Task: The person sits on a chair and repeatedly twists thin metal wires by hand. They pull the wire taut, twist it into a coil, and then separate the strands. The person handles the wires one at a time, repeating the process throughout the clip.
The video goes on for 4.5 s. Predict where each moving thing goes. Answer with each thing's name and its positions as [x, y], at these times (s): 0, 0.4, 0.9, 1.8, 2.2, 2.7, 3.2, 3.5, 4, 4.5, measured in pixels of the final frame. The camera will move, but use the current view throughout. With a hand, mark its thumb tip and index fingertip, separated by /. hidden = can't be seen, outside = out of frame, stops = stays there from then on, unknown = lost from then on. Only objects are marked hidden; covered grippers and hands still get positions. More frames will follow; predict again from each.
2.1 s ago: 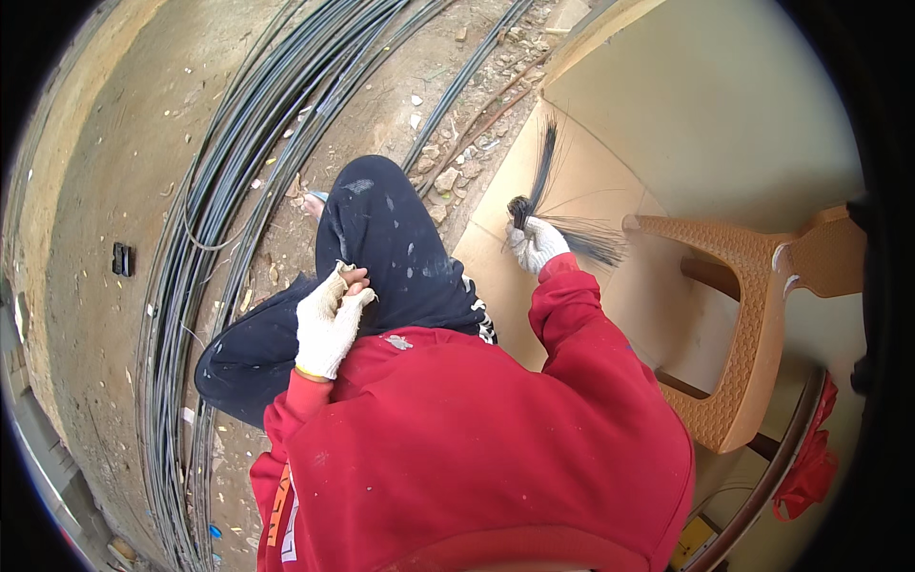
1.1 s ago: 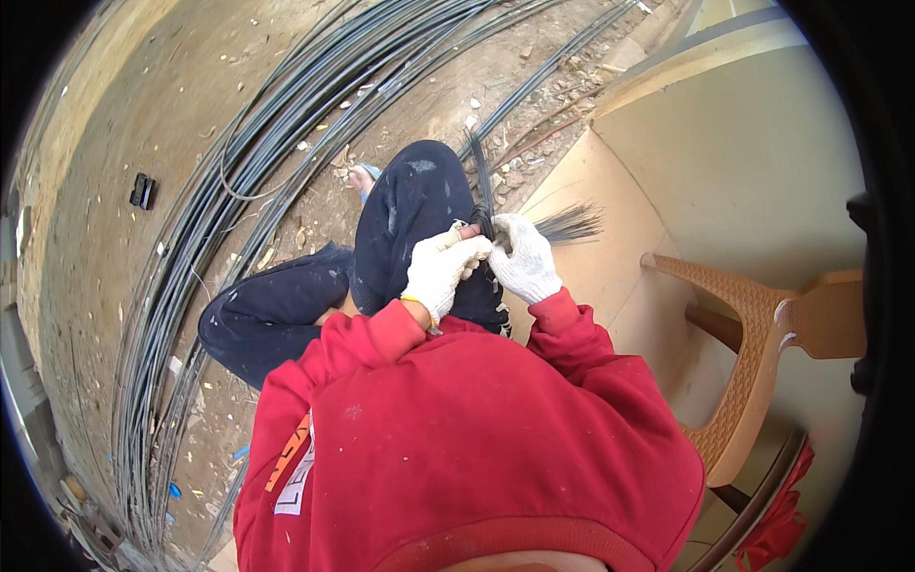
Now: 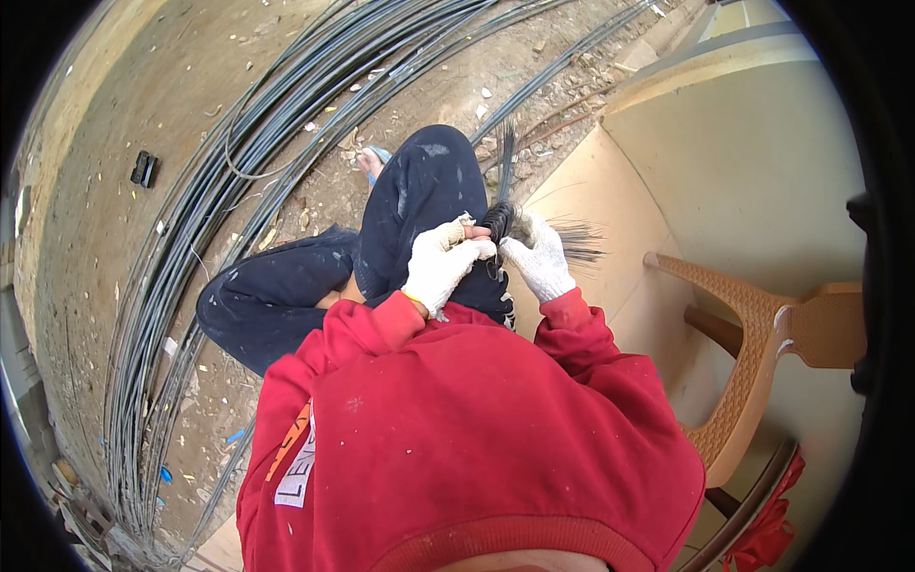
bundle of thin black binding wire: [499, 220] [500, 222] [500, 223] [501, 228] [504, 226] [504, 224] [507, 224] [522, 217] hidden hidden
single thin metal wire: hidden hidden hidden hidden hidden hidden [453, 244] [472, 240] [376, 248] [233, 268]
left hand: [486, 247]/[486, 235] [487, 248]/[487, 240] [489, 251]/[486, 240] [480, 256]/[479, 250] [483, 253]/[484, 245] [473, 243]/[477, 252] [418, 245]/[429, 251] [469, 262]/[472, 260] [181, 273]/[187, 247] [249, 320]/[250, 311]
right hand: [502, 241]/[504, 216] [497, 245]/[502, 219] [491, 249]/[499, 224] [491, 250]/[501, 224] [493, 244]/[505, 229] [478, 279]/[496, 198] [509, 254]/[490, 221] [504, 252]/[494, 220] [510, 184]/[510, 166] [281, 268]/[228, 208]

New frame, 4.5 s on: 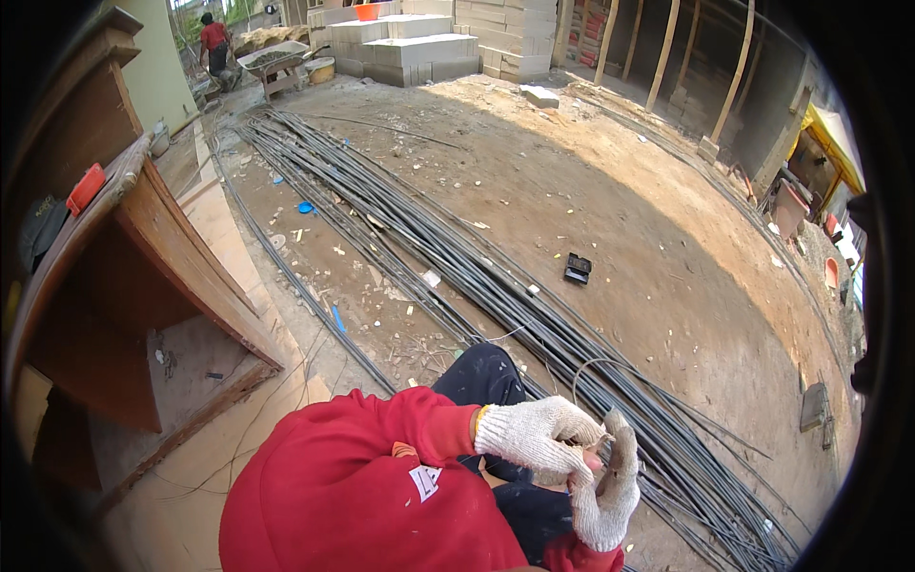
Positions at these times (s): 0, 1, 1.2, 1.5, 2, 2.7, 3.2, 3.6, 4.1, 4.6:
single thin metal wire: [600, 446] [556, 386] [546, 410] [533, 403] [475, 416] [548, 442] [544, 483] [565, 455] [534, 465] [545, 456]
left hand: [589, 469]/[582, 462] [538, 389]/[557, 365] [511, 387]/[521, 381] [476, 355]/[484, 342] [411, 359]/[426, 335] [524, 449]/[540, 437] [522, 491]/[535, 491] [537, 458]/[545, 449] [507, 476]/[512, 480] [526, 475]/[530, 475]
right hand: [585, 469]/[623, 434] [581, 439]/[587, 424] [578, 458]/[579, 439] [583, 475]/[586, 457] [555, 472]/[556, 465] [573, 452]/[598, 435] [576, 474]/[614, 455] [585, 464]/[616, 439] [554, 461]/[578, 437] [556, 463]/[580, 442]

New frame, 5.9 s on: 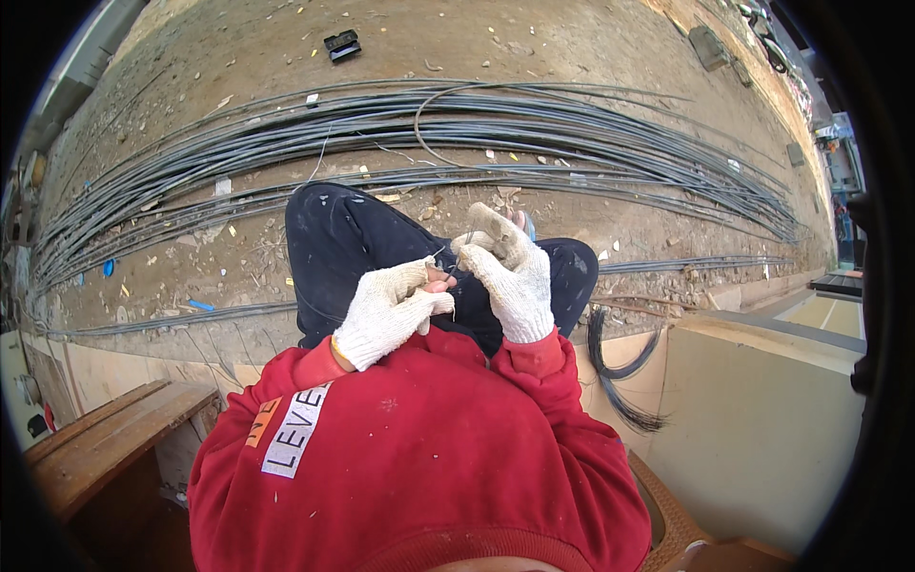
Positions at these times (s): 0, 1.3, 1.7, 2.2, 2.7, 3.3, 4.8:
single thin metal wire: [437, 255] [438, 254] [437, 248] [434, 248] [449, 259] [486, 266] [446, 259]
left hand: [443, 293]/[447, 284] [449, 288]/[454, 282] [450, 283]/[455, 280] [445, 283]/[452, 281] [455, 293]/[461, 280] [425, 331]/[441, 310] [435, 289]/[447, 277]
right hand: [467, 251]/[474, 215] [450, 262]/[463, 223] [455, 259]/[467, 225] [454, 261]/[460, 228] [500, 235]/[490, 226] [557, 147]/[551, 147] [462, 255]/[460, 248]

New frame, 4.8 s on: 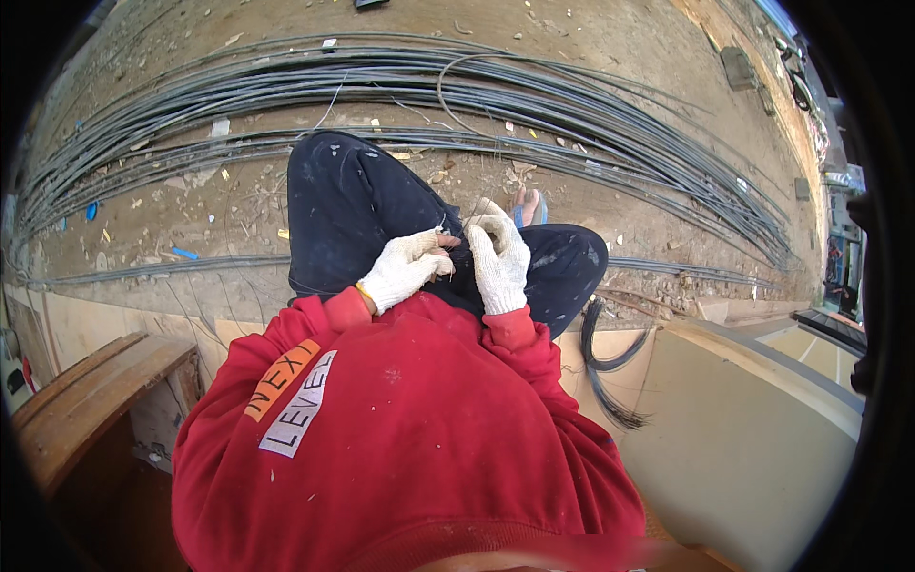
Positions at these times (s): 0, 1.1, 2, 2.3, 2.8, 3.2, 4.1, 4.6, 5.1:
single thin metal wire: [457, 229] [457, 238] [460, 246] [455, 239] [460, 246] [462, 250] [473, 260] [483, 251] [496, 262]
left hand: [442, 258]/[455, 247] [449, 270]/[462, 261] [452, 267]/[465, 268] [451, 263]/[458, 266] [455, 273]/[460, 275] [460, 269]/[460, 272] [462, 280]/[459, 279] [467, 278]/[464, 277] [470, 285]/[467, 282]
right hand: [475, 227]/[473, 219] [474, 220]/[474, 207] [474, 222]/[483, 200] [481, 225]/[488, 208] [478, 223]/[500, 200] [470, 227]/[478, 210] [484, 228]/[489, 207] [502, 225]/[534, 189] [519, 214]/[513, 197]

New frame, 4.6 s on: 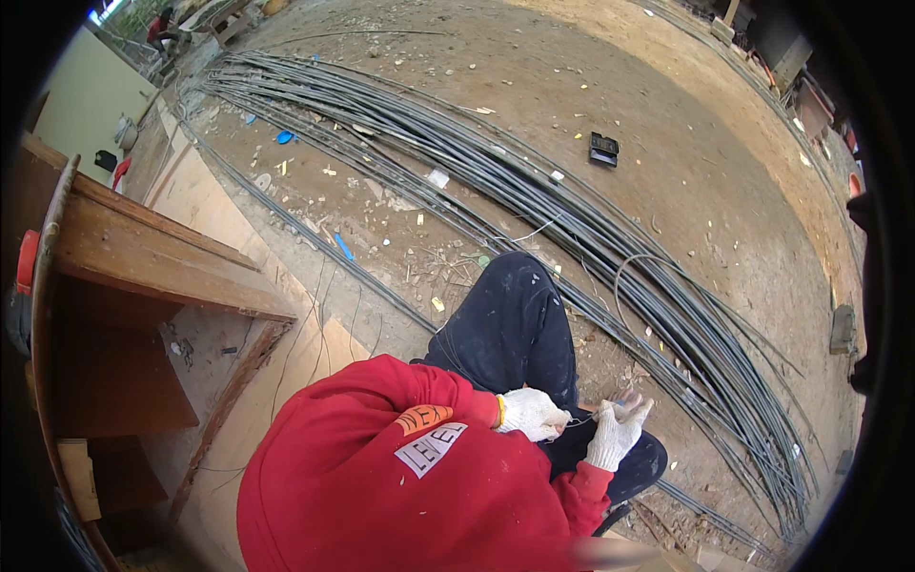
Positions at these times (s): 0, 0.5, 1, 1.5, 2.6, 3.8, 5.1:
single thin metal wire: [579, 420] [582, 434] [583, 430] [589, 428] [586, 427] [591, 425] [595, 429]
right hand: [604, 408]/[641, 393] [620, 407]/[623, 392] [619, 408]/[633, 397] [633, 405]/[647, 388] [635, 399]/[677, 376] [647, 387]/[647, 372] [664, 393]/[677, 381]

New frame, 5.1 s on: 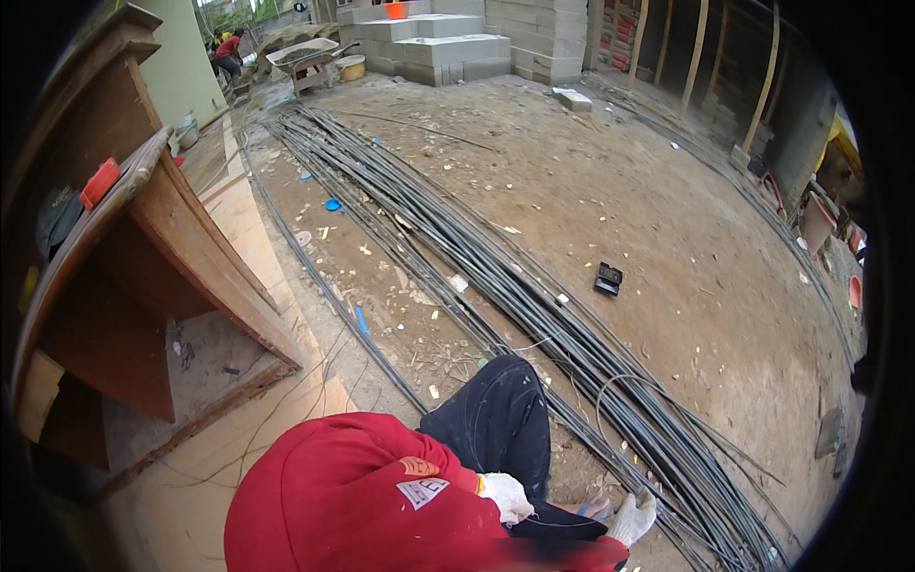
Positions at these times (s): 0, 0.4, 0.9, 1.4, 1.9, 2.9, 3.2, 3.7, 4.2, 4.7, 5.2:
single thin metal wire: [560, 525] [559, 529] [562, 527] [566, 529] [562, 534] [538, 506] [542, 505] [548, 509] [538, 519] [537, 522] [527, 541]
right hand: [632, 499]/[647, 488] [632, 500]/[632, 493] [638, 508]/[647, 500] [652, 509]/[665, 495] [647, 510]/[649, 508] [641, 493]/[645, 485] [635, 500]/[643, 498] [640, 518]/[649, 510] [629, 523]/[634, 521] [620, 542]/[631, 537] outside/[606, 564]

